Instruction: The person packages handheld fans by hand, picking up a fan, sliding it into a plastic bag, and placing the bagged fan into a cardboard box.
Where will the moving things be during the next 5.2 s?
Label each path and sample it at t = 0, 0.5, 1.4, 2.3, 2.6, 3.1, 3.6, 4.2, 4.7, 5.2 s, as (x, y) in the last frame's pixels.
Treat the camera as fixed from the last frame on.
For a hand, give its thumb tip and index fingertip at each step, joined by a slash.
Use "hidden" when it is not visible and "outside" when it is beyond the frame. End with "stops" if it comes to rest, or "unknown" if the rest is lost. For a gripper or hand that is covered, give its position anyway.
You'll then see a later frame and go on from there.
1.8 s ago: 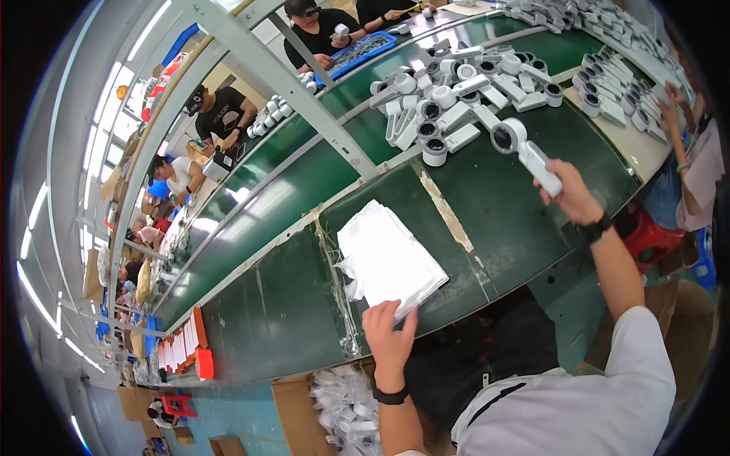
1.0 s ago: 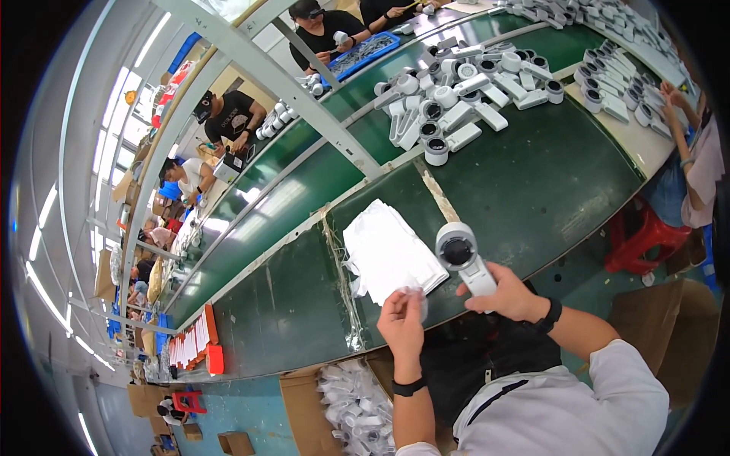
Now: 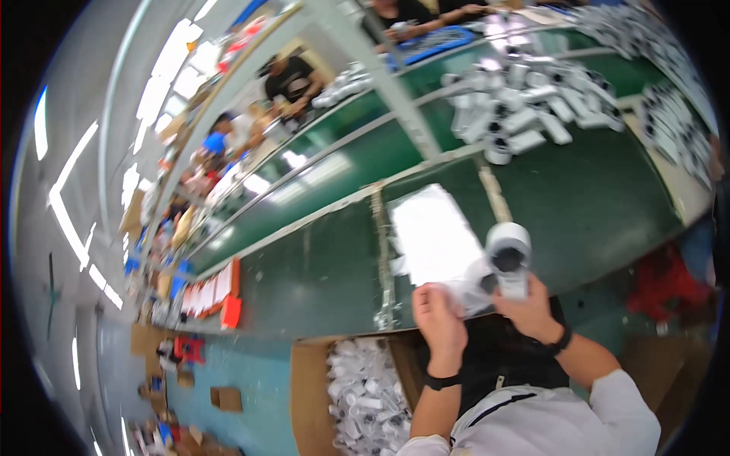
white handheld fan: (510, 264) (514, 317) (484, 282) (465, 295) (419, 287) (341, 292) (349, 290) stops
white handheld fan: (549, 122) (549, 122) (549, 122) (549, 122) (549, 122) (549, 122) (549, 122) (555, 126) (571, 209) (551, 234)
clear plastic bag: (468, 290) (488, 284) (479, 277) (469, 286) (421, 286) (341, 287) (350, 286) stops
left hand: (435, 284)/(436, 288) (492, 285)/(493, 280) (499, 297)/(497, 292) (473, 309)/(471, 284) (439, 304)/(427, 281) (345, 306)/(322, 301) (396, 290)/(393, 287) (400, 292)/(398, 291) (423, 275)/(419, 271) (440, 257)/(436, 256)
right hand: (496, 299)/(503, 283) (532, 325)/(506, 290) (496, 301)/(492, 273) (498, 269)/(493, 259) (491, 297)/(487, 292) (509, 270)/(508, 265) (552, 167)/(562, 144) (562, 148)/(568, 133) (574, 245)/(561, 215) (543, 262)/(541, 247)

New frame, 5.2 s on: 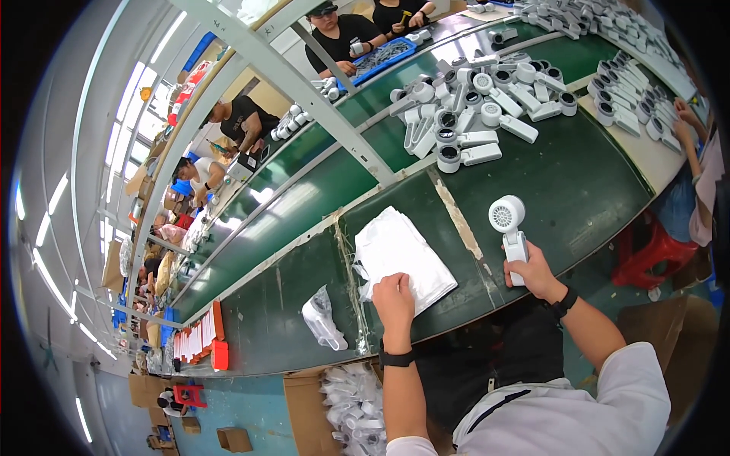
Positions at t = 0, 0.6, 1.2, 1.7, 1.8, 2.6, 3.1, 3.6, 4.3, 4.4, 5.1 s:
white handheld fan: (512, 236) (475, 264) (484, 254) (483, 329) (483, 328) (462, 281) (454, 292) (359, 315) (310, 327) (309, 321) (307, 327)
clear plastic bag: (395, 260) (432, 288) (442, 298) (453, 296) (454, 295) (461, 277) (453, 287) (363, 315) (309, 323) (308, 317) (305, 325)
left hand: (406, 277)/(402, 276) (444, 288)/(446, 286) (418, 291)/(427, 296) (432, 289)/(436, 287) (436, 292)/(442, 291) (497, 326)/(494, 324) (460, 311)/(461, 294) (383, 329)/(374, 320) (320, 337)/(304, 340) (331, 328)/(318, 329) (375, 313)/(378, 315)
right hand: (509, 264)/(505, 249) (467, 300)/(471, 274) (470, 290)/(474, 272) (507, 338)/(481, 287) (504, 333)/(475, 287) (470, 290)/(473, 259) (473, 292)/(472, 278) (471, 314)/(470, 311) (482, 287)/(483, 286) (478, 290)/(478, 286) (478, 178)/(481, 156)

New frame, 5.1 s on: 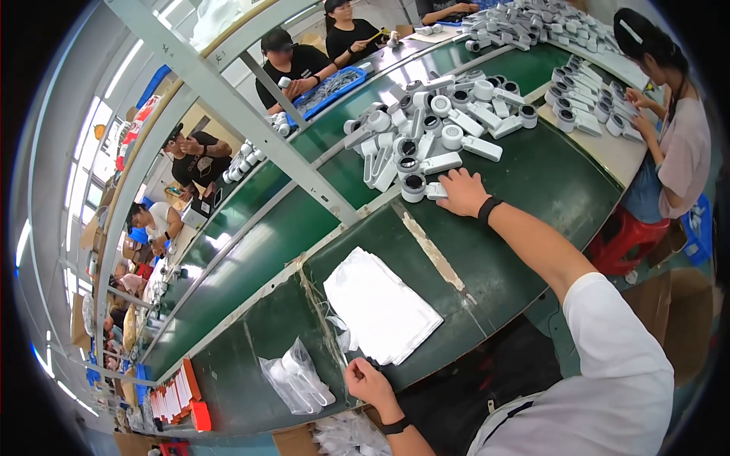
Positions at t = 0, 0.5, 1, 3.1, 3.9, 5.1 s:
white handheld fan: (429, 190) (471, 259) (471, 270) (475, 339) (448, 323) (283, 395)
clear plastic bag: hidden hidden (372, 301) (438, 325) (450, 326) (280, 394)
left hand: (357, 359)/(360, 360) (386, 333)/(378, 330) (386, 316)/(383, 315) (437, 329)/(436, 330) (462, 336)/(445, 318) (289, 399)/(276, 401)
right hand: (444, 203)/(445, 180) (471, 273)/(467, 273) (469, 293)/(466, 288) (491, 349)/(461, 318) (464, 337)/(458, 307) (461, 323)/(461, 320)

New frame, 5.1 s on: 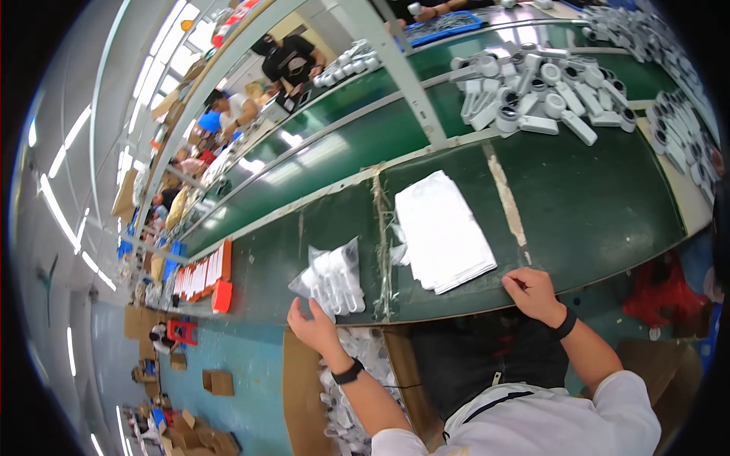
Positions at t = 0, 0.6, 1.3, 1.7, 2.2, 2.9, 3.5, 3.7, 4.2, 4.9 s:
white handheld fan: (527, 122) (527, 122) (535, 138) (545, 255) (540, 268) (526, 248) (518, 311) (509, 300) (517, 263) (407, 290)
clear plastic bag: hidden hidden hidden hidden (439, 231) (479, 282) (494, 269) (492, 281) (518, 262) (421, 294)
left hand: (317, 300)/(303, 299) (400, 285)/(405, 292) (400, 283)/(404, 288) (447, 257)/(440, 250) (441, 249)/(437, 246) (462, 270)/(467, 273) (486, 274)/(487, 274) (484, 279)/(483, 279) (529, 313)/(528, 309) (420, 312)/(414, 293)
right hand: (507, 280)/(508, 278) (544, 151)/(550, 127) (549, 168)/(543, 151) (533, 280)/(529, 260) (526, 295)/(523, 277) (507, 281)/(512, 260) (526, 328)/(510, 276) (513, 317)/(504, 278) (514, 276)/(526, 241) (502, 296)/(499, 293)

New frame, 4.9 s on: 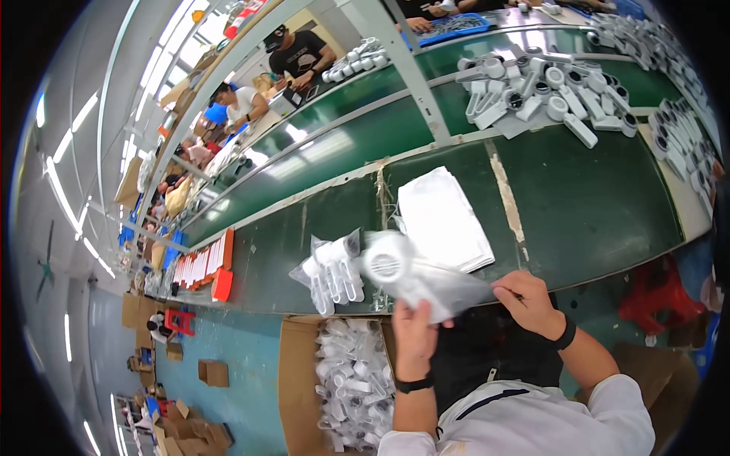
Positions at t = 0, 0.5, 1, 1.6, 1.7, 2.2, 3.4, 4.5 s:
white handheld fan: (351, 269) (351, 269) (351, 269) (346, 255) (341, 257) (333, 262) hidden hidden
white handheld fan: (336, 272) (336, 272) (336, 272) (329, 260) (325, 262) (321, 271) hidden hidden
white handheld fan: (408, 277) (298, 296) (303, 290) (304, 285) (303, 287) (301, 291) hidden hidden
clear plastic bag: (351, 266) (351, 266) (351, 266) (348, 251) (343, 254) (336, 258) hidden hidden
clear plastic bag: (335, 269) (335, 269) (335, 269) (326, 256) (323, 259) (318, 268) hidden hidden
clear plastic bag: (422, 282) (295, 292) (301, 288) (302, 282) (301, 285) (298, 289) hidden hidden
left hand: (420, 300)/(415, 282) (307, 305)/(292, 307) (358, 276)/(324, 276) (355, 278)/(329, 279) (354, 277)/(331, 280) (348, 278)/(333, 284) (359, 428)/(353, 439) (381, 272)/(383, 274)
right hand: (501, 289)/(499, 285) (501, 280)/(500, 278) (501, 281)/(501, 280) (507, 278)/(508, 277) (506, 275)/(507, 275) (512, 267)/(513, 265) (521, 261)/(522, 257) (579, 167)/(594, 142)

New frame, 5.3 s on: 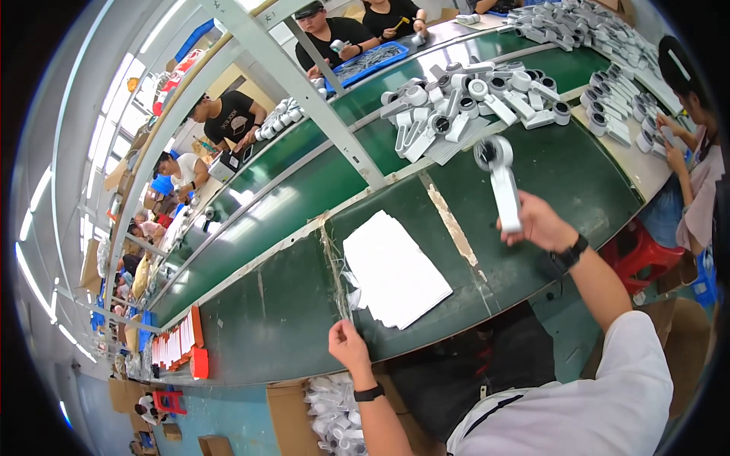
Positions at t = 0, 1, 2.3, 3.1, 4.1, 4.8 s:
white handheld fan: (502, 182) (493, 245) (430, 261) (420, 258) (471, 266) (468, 267)
clear plastic bag: hidden (390, 263) (393, 279) (389, 279) (433, 308) (434, 319)
left hand: (347, 320)/(348, 321) (394, 283)/(392, 283) (376, 283)/(375, 275) (367, 282)/(364, 276) (416, 305)/(405, 294) (405, 304)/(402, 291)
right hand: (517, 216)/(501, 202) (495, 285)/(488, 264) (440, 297)/(432, 281) (433, 293)/(427, 281) (472, 309)/(463, 280) (468, 300)/(469, 280)

